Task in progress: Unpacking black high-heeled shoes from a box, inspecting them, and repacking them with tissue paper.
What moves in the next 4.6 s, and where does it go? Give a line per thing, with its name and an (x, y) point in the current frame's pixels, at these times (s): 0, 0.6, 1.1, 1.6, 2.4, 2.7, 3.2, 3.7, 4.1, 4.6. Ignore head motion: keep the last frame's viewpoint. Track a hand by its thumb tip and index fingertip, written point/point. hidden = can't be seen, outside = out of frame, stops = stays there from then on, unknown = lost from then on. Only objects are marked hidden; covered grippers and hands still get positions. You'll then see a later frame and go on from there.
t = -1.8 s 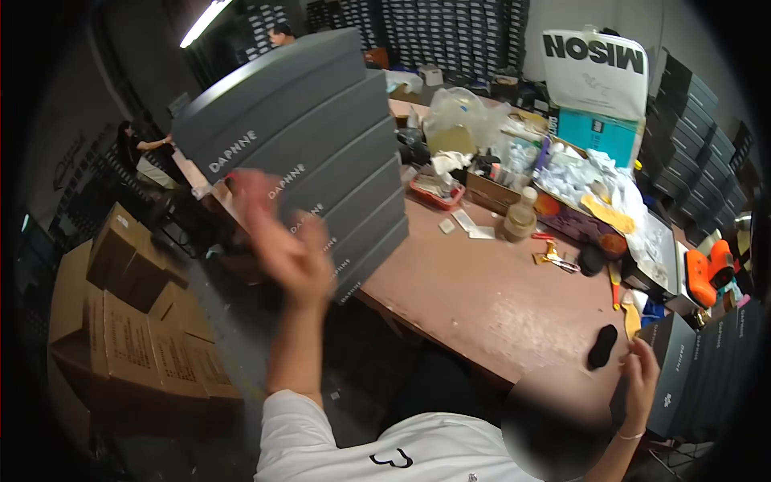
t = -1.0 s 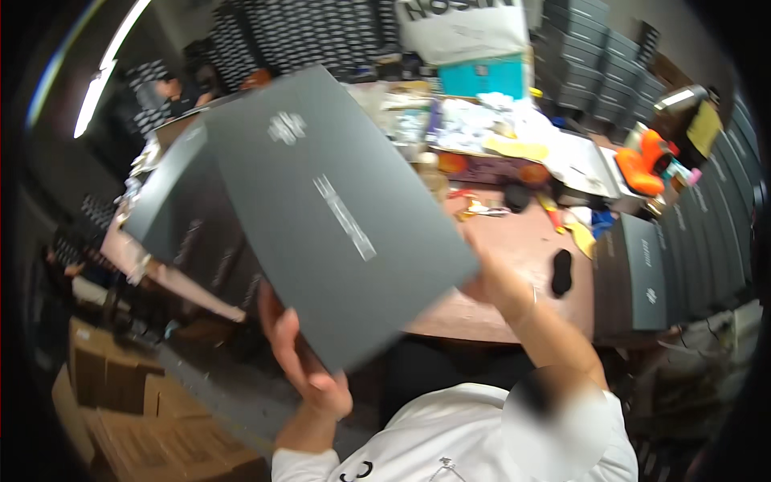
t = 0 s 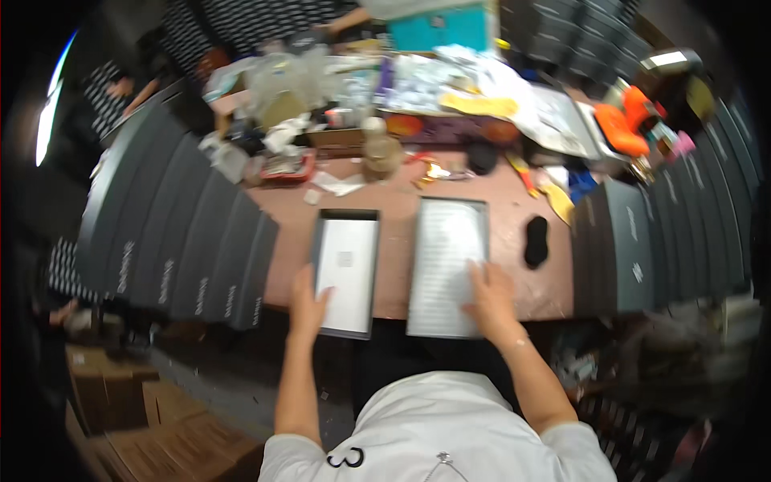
white ribbed foam sheet: (447, 265) (444, 273) (418, 289) (384, 271) (403, 262) (405, 259) (405, 266) (410, 244) (422, 272) (409, 243)
white dust bag: hidden hidden hidden hidden (463, 243) (471, 259) (471, 259) (471, 265) (464, 264) (446, 266)
white dust bag: hidden hidden hidden (448, 250) (525, 252) stops
left hand: (335, 287)/(314, 264) (472, 347)/(475, 326) (502, 358)/(511, 339) (438, 275)/(424, 252) (445, 303)/(443, 277) (455, 299)/(454, 266) (522, 334)/(538, 306) (415, 254)/(414, 249) (396, 261)/(414, 245) (410, 279)/(402, 257)
right hand: (464, 302)/(471, 270) (492, 280)/(496, 271) (439, 292)/(432, 264) (438, 299)/(453, 297) (461, 279)/(464, 266) (505, 271)/(506, 265) (525, 346)/(514, 328) (489, 292)/(495, 270) (507, 268)/(490, 243) (443, 248)/(436, 215)

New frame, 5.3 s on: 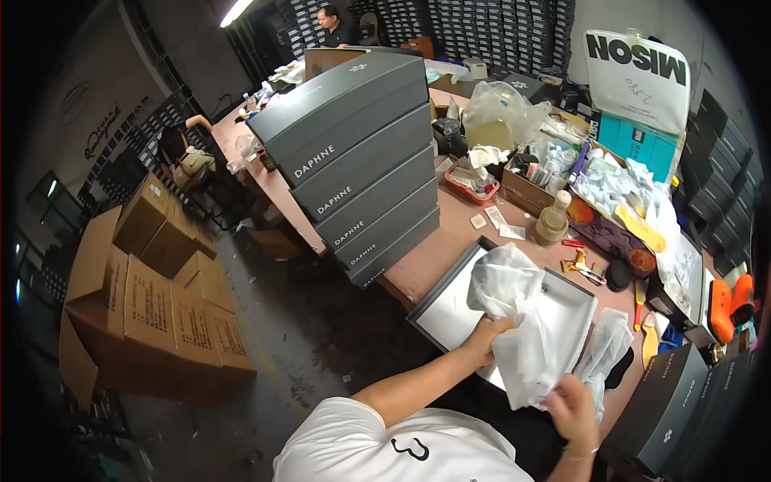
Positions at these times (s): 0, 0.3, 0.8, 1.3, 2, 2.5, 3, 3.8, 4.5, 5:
white dust bag: (518, 319) (533, 335) (522, 316) (530, 312) (565, 327) (561, 372) (610, 334) stops
black high-heeled shoe: hidden hidden hidden hidden hidden (599, 362) (516, 360) (494, 353) (491, 335) (495, 344)
white foam toe pad: hidden hidden hidden hidden hidden hidden (553, 341) (522, 345) (530, 335) hidden
left hand: (518, 319)/(525, 313) (530, 332)/(531, 314) (516, 320)/(517, 302) (487, 292)/(490, 284) (489, 222)/(507, 231) (542, 338)/(535, 336) (509, 365)/(519, 367) (494, 380)/(502, 353) (488, 349)/(495, 341) (490, 357)/(500, 336)
right hand: (555, 387)/(555, 378) (554, 360)/(556, 350) (533, 372)/(534, 372) (516, 402)/(513, 398) (539, 400)/(556, 373) (586, 416)/(610, 395) (536, 363)/(543, 347) (501, 359)/(514, 337) (527, 347)/(534, 339) (503, 351)/(510, 335)

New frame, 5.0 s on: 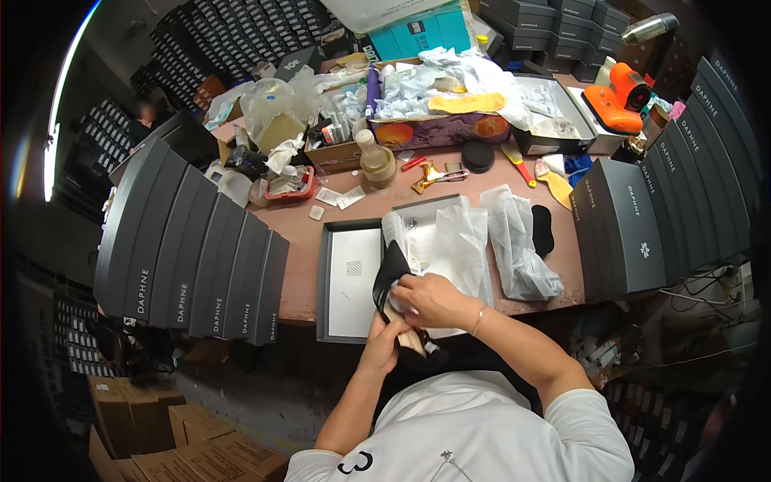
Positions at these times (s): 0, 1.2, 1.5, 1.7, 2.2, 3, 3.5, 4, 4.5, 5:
black high-heeled shoe: (400, 307) (409, 315) (400, 312) (379, 297) (397, 336) (417, 344) (424, 353) (414, 360) (394, 321) (383, 315)
crumpled tissue wad: (398, 299) (440, 259) stops
white cardboard toe insert: hidden hidden (397, 300) (425, 267) (432, 248) (432, 248) (432, 248) (432, 248) (424, 243) (440, 282)
left hand: (404, 321)/(401, 296) (385, 309)/(416, 308) (367, 306)/(401, 303) (342, 296)/(383, 290) (353, 286)/(371, 276) (380, 285)/(383, 276) (390, 291)/(392, 281) (373, 293)/(385, 281) (373, 320)/(403, 308) (346, 311)/(395, 299)
right hand: (410, 308)/(405, 291) (416, 306)/(416, 301) (416, 314)/(420, 308) (421, 295)/(424, 277) (366, 339)/(382, 321) (395, 317)/(398, 303) (407, 325)/(405, 311) (399, 361)/(394, 351) (444, 246)/(436, 237) (428, 306)/(423, 281)

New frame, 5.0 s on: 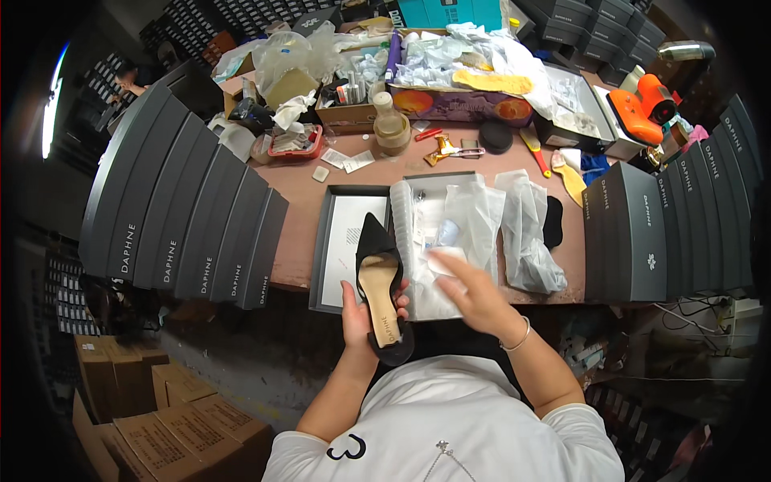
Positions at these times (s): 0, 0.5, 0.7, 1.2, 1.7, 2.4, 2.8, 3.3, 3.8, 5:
black high-heeled shoe: (381, 289) (404, 302) (399, 295) (421, 297) (386, 303) (388, 306) (383, 304) (413, 325) (342, 272) (492, 276)
crumpled tissue wad: (448, 233) (448, 233) (448, 233) (448, 233) (444, 236) (444, 233) (403, 287) (418, 286) (345, 234) hidden
white cardboard toe insert: (446, 260) (447, 263) (443, 262) (438, 267) (388, 288) (391, 282) (390, 271) hidden hidden hidden
left hand: (342, 282)/(395, 273) (364, 306)/(401, 295) (360, 289)/(402, 287) (382, 305)/(416, 292) (391, 295)/(406, 298) (376, 293)/(385, 293) (372, 282)/(391, 279) (405, 299)/(407, 287) (348, 264)/(366, 250) (407, 243)/(405, 230)
right hand: (432, 285)/(428, 257) (393, 331)/(395, 315) (438, 292)/(430, 271) (401, 310)/(405, 299) (443, 267)/(441, 253) (413, 268)/(411, 227) (416, 296)/(410, 275) (418, 287)/(425, 255) (438, 359)/(419, 266) (528, 289)/(508, 286)

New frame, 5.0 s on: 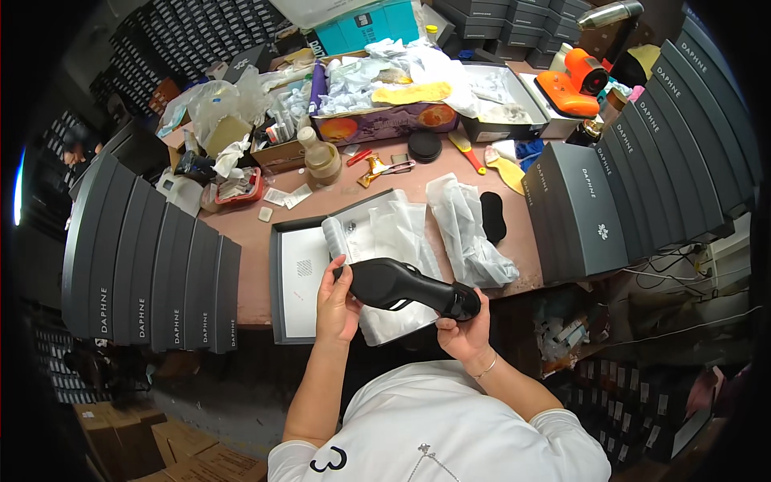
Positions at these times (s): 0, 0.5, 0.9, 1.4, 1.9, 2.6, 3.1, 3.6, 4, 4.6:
white dust bag: (467, 235) (462, 222) (410, 218) (347, 306) (353, 271) (316, 222) stops
black high-heeled shoe: (407, 287) (363, 284) stops
black high-heeled shoe: hidden hidden hidden (387, 239) (432, 268) (388, 321) (362, 329) (338, 310) (348, 318) (354, 318)
crumpled tissue wad: hidden hidden hidden hidden hidden hidden hidden (327, 298) (343, 313) hidden
white foam toe pad: hidden hidden hidden hidden hidden (392, 332) (327, 325) (345, 257) (345, 257) hidden
left hand: (347, 267)/(345, 255) (353, 291)/(350, 276) (390, 291)/(381, 267) (296, 290)/(338, 275) (264, 294)/(290, 284) (355, 284)/(373, 278) (319, 315)/(363, 305) (298, 298)/(337, 289) (313, 309)/(339, 297) (318, 300)/(351, 290)
right hand: (477, 287)/(455, 289) (468, 267)/(478, 250) (418, 296)/(421, 271) (380, 336)/(368, 313) (433, 280)/(443, 253) (416, 278)/(411, 273) (362, 309)/(366, 302) (371, 284)/(372, 271) (350, 325)/(350, 302) (355, 311)/(353, 303)

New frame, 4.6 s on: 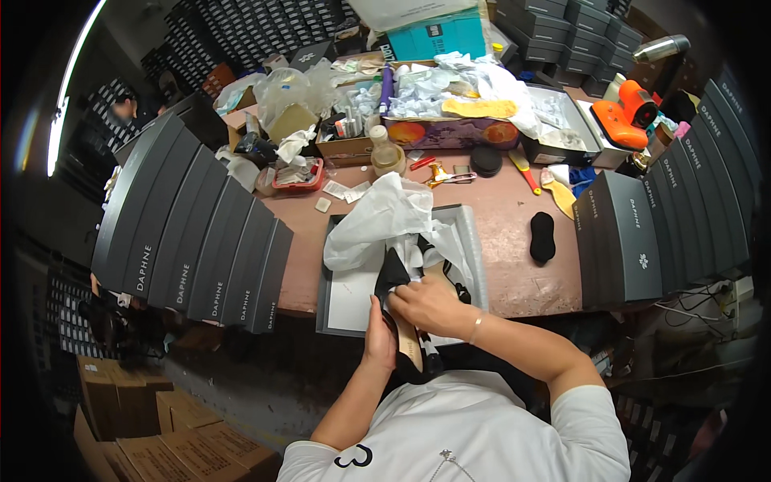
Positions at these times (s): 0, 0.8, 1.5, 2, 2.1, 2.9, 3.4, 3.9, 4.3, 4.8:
black high-heeled shoe: (404, 317) (410, 323) (382, 301) (394, 285) (388, 291) (401, 313) (403, 338) (419, 336) (403, 326) (393, 349)
left hand: (371, 294)/(404, 289) (375, 297)/(417, 294) (341, 286)/(387, 283) (368, 288)/(388, 280) (359, 291)/(382, 281) (358, 255)/(377, 255) (363, 274)/(375, 268) (374, 275)/(389, 263) (366, 278)/(379, 266) (362, 306)/(383, 284)
right hand: (406, 310)/(405, 302) (420, 318)/(415, 300) (443, 285)/(442, 278) (367, 291)/(387, 288) (359, 293)/(379, 295) (420, 315)/(406, 299) (387, 304)/(387, 290) (387, 306)/(383, 298) (385, 342)/(386, 316) (429, 329)/(430, 318)

